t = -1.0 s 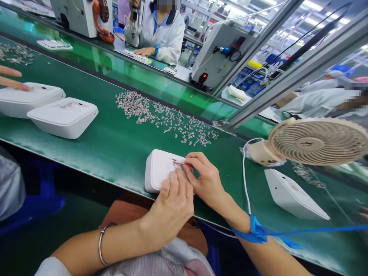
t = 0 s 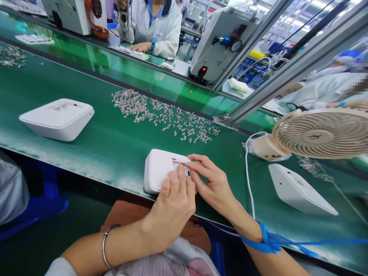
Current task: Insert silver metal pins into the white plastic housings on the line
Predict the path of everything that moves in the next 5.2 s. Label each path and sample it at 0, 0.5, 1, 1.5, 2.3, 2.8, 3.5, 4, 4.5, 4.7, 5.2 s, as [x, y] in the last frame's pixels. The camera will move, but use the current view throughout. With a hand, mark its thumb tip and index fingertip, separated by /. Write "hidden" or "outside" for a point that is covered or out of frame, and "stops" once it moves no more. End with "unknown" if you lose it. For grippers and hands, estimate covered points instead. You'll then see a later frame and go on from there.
white plastic housing: [167, 172] [167, 171] [112, 144] [58, 118] [38, 118] stops
white plastic housing: [300, 190] [300, 190] [300, 190] [310, 191] [166, 165] [157, 164] [156, 163] [157, 165] [141, 163] [142, 168] [147, 166]
left hand: [187, 190]/[186, 174] [186, 189]/[186, 173] [145, 153]/[134, 143] [103, 130]/[85, 117] [196, 215]/[182, 179] [197, 216]/[182, 180] [196, 216]/[182, 181] [193, 216]/[181, 182] [190, 207]/[172, 176] [178, 196]/[162, 171] [181, 191]/[161, 162]

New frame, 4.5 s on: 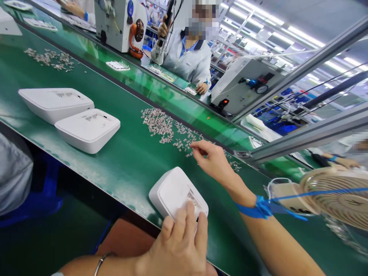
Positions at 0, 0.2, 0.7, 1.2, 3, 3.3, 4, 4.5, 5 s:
white plastic housing: [179, 197] [181, 205] [185, 203] [190, 205] [133, 151] [127, 123] stops
white plastic housing: hidden hidden hidden hidden [307, 239] [313, 242] [226, 226] [225, 222] [225, 222]
left hand: [223, 260]/[202, 214] [206, 241]/[191, 206] [205, 232]/[190, 194] [205, 233]/[196, 195] [149, 162]/[131, 150] [170, 160]/[165, 137] [175, 134]/[171, 124] [172, 120]/[167, 113] [171, 114]/[167, 109]
right hand: [195, 150]/[189, 150] [195, 165]/[189, 166] [202, 186]/[199, 190] [205, 192]/[199, 197] [288, 237]/[313, 230] [299, 247]/[335, 239] [235, 252]/[254, 222] [262, 232]/[262, 212] [258, 219]/[250, 208]

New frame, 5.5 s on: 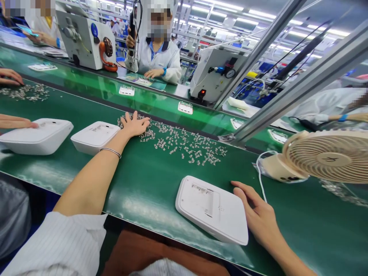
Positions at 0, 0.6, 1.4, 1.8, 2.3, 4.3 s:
white plastic housing: [212, 209] [212, 209] [209, 206] [182, 210] [187, 207] [113, 156]
white plastic housing: hidden hidden [360, 232] [360, 232] [360, 232] [307, 220]
left hand: [148, 121]/[146, 118] [140, 121]/[137, 116] [192, 224]/[187, 201] [213, 249]/[215, 217] [210, 230]/[205, 207] [192, 209]/[197, 182]
right hand: [234, 189]/[229, 185] [222, 166]/[219, 165] [213, 162]/[209, 165] [244, 161]/[242, 161] [205, 196]/[201, 203] [291, 228]/[298, 210]

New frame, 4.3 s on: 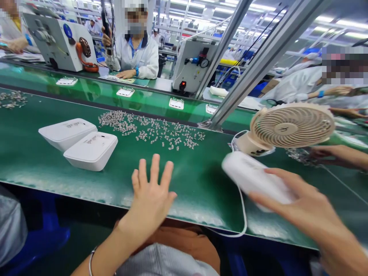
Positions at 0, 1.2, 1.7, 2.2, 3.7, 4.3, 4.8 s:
white plastic housing: [257, 180] [161, 179] [162, 180] [162, 180] [124, 164] [157, 187] [115, 160]
left hand: [169, 189]/[170, 164] [189, 192]/[174, 170] [188, 192]/[173, 171] [187, 192]/[172, 171] [139, 168]/[128, 158] [167, 200]/[164, 184] [132, 167]/[119, 156]
right hand: [251, 191]/[256, 175] [179, 165]/[174, 169] [177, 166]/[174, 171] [177, 167]/[176, 172] [175, 167]/[174, 163] [170, 175]/[163, 168] [171, 166]/[168, 161]

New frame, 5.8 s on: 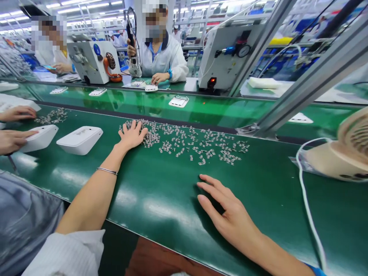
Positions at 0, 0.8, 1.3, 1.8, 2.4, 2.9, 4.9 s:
left hand: [146, 128]/[141, 122] [144, 120]/[140, 115] [147, 124]/[140, 115] [141, 124]/[137, 121] [139, 129]/[136, 127] [143, 127]/[138, 126] [137, 197]/[129, 186]

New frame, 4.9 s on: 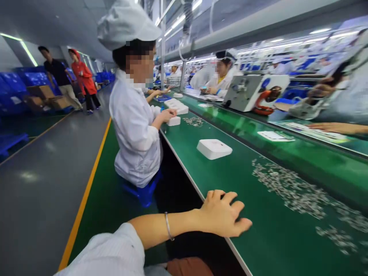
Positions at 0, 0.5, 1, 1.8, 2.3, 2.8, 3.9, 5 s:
white plastic housing: hidden hidden outside outside outside outside outside [255, 198]
left hand: [243, 225]/[235, 208] [250, 229]/[240, 209] outside outside outside outside outside [284, 235]/[277, 211]

